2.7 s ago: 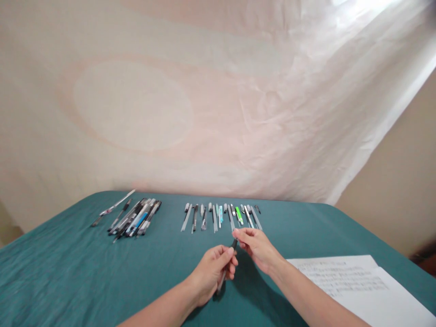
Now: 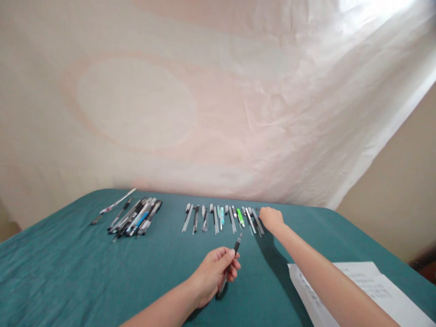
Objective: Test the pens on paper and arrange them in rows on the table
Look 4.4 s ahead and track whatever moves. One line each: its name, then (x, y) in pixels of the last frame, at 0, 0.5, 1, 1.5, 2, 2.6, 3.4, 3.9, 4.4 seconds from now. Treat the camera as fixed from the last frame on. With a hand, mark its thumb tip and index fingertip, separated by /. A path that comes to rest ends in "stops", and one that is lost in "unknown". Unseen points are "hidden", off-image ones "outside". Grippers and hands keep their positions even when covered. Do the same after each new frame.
clear pen with black grip: (230, 264) (228, 265) (230, 267) (231, 269) (231, 267) (226, 254) (269, 219) (268, 224) (270, 226)
thin ink refill: hidden hidden hidden (270, 214) (267, 226) hidden hidden hidden hidden
left hand: (235, 249)/(238, 259) (233, 248)/(237, 257) (235, 249)/(237, 257) (237, 251)/(239, 261) (237, 250)/(238, 259) (225, 238)/(229, 240) (223, 238)/(229, 243) (224, 238)/(230, 243) (207, 223)/(208, 225)
right hand: (261, 216)/(263, 217) (261, 216)/(264, 221) (240, 236)/(237, 238) (267, 197)/(268, 202) (262, 209)/(262, 210) (250, 227)/(249, 232) (271, 220)/(273, 226) (270, 221)/(271, 226) (268, 216)/(267, 221)

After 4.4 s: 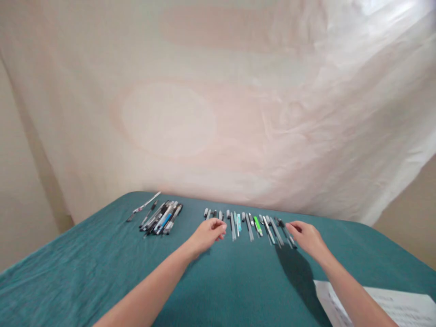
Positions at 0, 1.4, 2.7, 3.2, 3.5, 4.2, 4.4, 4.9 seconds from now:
translucent gray pen: hidden (226, 236) (246, 262) (243, 269) (244, 265) (242, 267) stops
frosted pen cap: hidden (241, 222) (257, 251) (255, 251) (256, 248) stops
left hand: (226, 226)/(227, 228) (233, 230)/(232, 236) (253, 258)/(247, 265) (250, 255)/(254, 270) (253, 255)/(252, 264) (249, 251)/(252, 262) stops
right hand: (288, 225)/(287, 230) (251, 248)/(247, 254) (259, 239)/(260, 251) (260, 239)/(255, 243) stops

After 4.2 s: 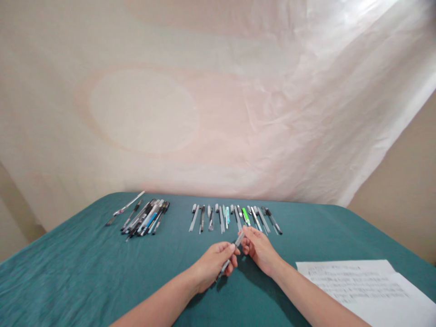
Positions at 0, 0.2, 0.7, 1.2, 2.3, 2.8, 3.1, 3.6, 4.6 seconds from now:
frosted pen cap: (240, 239) (239, 240) (239, 240) (239, 240) (243, 235) (262, 217) (275, 210) stops
right hand: (246, 229)/(241, 235) (245, 231)/(242, 235) (246, 231)/(241, 233) (245, 232)/(241, 233) (249, 228)/(245, 225) (267, 211)/(263, 207) (271, 204)/(274, 206) (271, 207)/(274, 211) (240, 236)/(237, 240)

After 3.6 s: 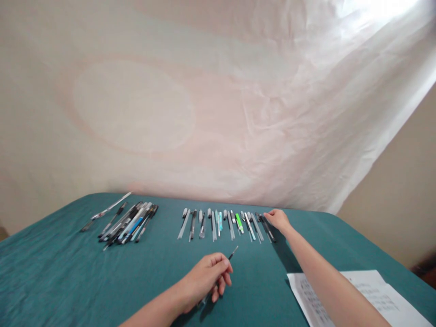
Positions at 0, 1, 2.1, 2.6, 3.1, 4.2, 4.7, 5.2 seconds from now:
translucent gray pen: (218, 275) (216, 277) (218, 276) (218, 276) (217, 275) (215, 284) (216, 283) (229, 258)
thin ink refill: (233, 253) (228, 254) (232, 251) (232, 251) (230, 250) (283, 230) (276, 232) hidden
left hand: (231, 261)/(231, 272) (230, 257)/(231, 268) (230, 258)/(230, 270) (230, 258)/(231, 270) (230, 256)/(230, 267) (231, 259)/(238, 263) (232, 259)/(237, 264) (219, 240)/(222, 241)
right hand: (265, 214)/(268, 218) (234, 248)/(231, 251) (277, 224)/(274, 225) (275, 223)/(272, 224) (276, 221)/(273, 218) (281, 220)/(278, 225) (277, 225)/(274, 223) (238, 250)/(236, 258)

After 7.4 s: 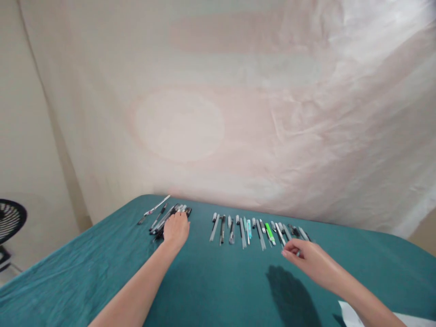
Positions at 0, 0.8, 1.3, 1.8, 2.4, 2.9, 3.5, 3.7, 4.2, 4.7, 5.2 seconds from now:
clear pen with black ends: hidden (215, 230) (231, 268) (227, 276) (223, 277) (223, 277) (223, 279) (216, 274) (198, 250) stops
clear and black pen cap: hidden (226, 215) (245, 247) (241, 255) (238, 257) (238, 259) (242, 254) (243, 252) (209, 215) stops
left hand: (188, 222)/(185, 219) (220, 227)/(223, 227) (245, 248)/(245, 257) (239, 258)/(241, 269) (237, 257)/(239, 269) (239, 258)/(236, 269) (238, 260)/(241, 273) (228, 251)/(235, 254) (198, 229)/(200, 228) stops
right hand: (285, 253)/(286, 256) (256, 254)/(254, 257) (250, 240)/(244, 243) (246, 247)/(238, 253) (240, 253)/(240, 265) (240, 253)/(243, 268) (247, 246)/(243, 253) (248, 243)/(245, 249) (212, 210)/(210, 210) (208, 211)/(206, 212) (207, 217)/(206, 213)

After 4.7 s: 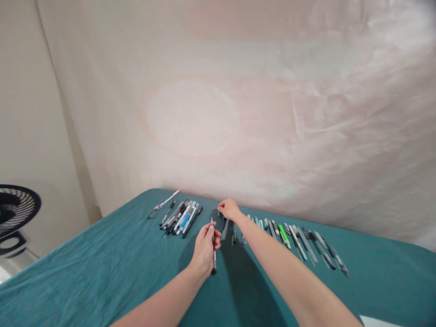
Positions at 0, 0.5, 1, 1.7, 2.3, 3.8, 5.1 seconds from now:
clear pen with black ends: (213, 246) (214, 247) (215, 247) (229, 263) (230, 262) (231, 262) (212, 246)
left hand: (216, 226)/(216, 224) (216, 226)/(217, 225) (215, 226)/(218, 227) (240, 242)/(239, 248) (239, 239)/(245, 251) (239, 240)/(244, 249) (211, 225)/(217, 230)
right hand: (220, 209)/(218, 209) (219, 214)/(217, 210) (221, 206)/(221, 208) (241, 232)/(244, 244) (244, 233)/(239, 238) (253, 224)/(247, 222) (215, 211)/(215, 219)

